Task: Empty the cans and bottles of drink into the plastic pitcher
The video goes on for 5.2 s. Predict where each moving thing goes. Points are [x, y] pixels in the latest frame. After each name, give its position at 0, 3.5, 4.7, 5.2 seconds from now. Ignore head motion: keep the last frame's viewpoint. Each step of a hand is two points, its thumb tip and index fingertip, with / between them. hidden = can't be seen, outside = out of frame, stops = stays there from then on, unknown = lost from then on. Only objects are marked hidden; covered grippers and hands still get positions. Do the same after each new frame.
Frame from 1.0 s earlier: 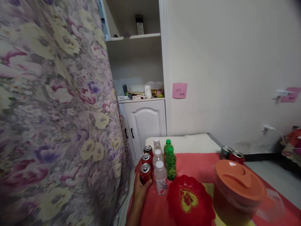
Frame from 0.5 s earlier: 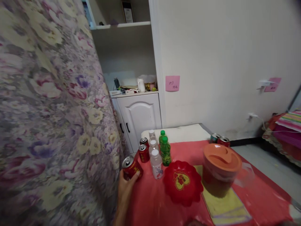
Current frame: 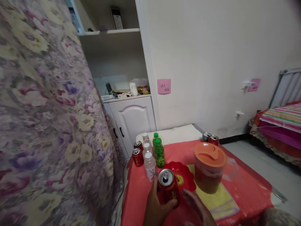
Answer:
red drink can: [168, 186] [175, 174] [172, 173] [172, 174]
left hand: [174, 201]/[163, 175] [180, 184]/[172, 167] [176, 182]/[172, 167] [178, 184]/[172, 166]

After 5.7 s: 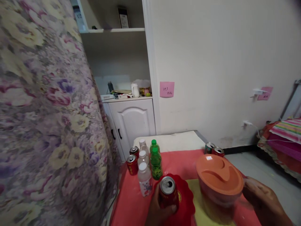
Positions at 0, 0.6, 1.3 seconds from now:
red drink can: [168, 193] [172, 198] [173, 200]
plastic pitcher with orange lid: [219, 190] [217, 202] [211, 202]
left hand: [173, 208]/[165, 181] [179, 217]/[171, 183] [180, 221]/[172, 185]
right hand: [244, 183]/[244, 192] [240, 188]/[249, 204] [226, 185]/[240, 198]

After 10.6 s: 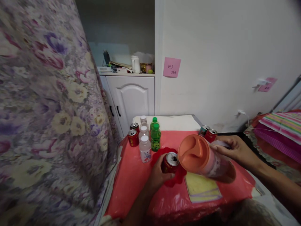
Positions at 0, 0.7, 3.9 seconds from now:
right hand: [210, 146]/[224, 154] [210, 146]/[225, 153] [218, 144]/[230, 153]

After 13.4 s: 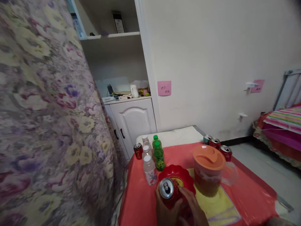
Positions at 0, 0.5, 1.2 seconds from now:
red drink can: [169, 193] [173, 194] [176, 195]
left hand: [176, 197]/[161, 184] [174, 199]/[164, 184] [180, 211]/[169, 183]
right hand: [180, 213]/[179, 189] [181, 204]/[181, 182] [181, 212]/[179, 183]

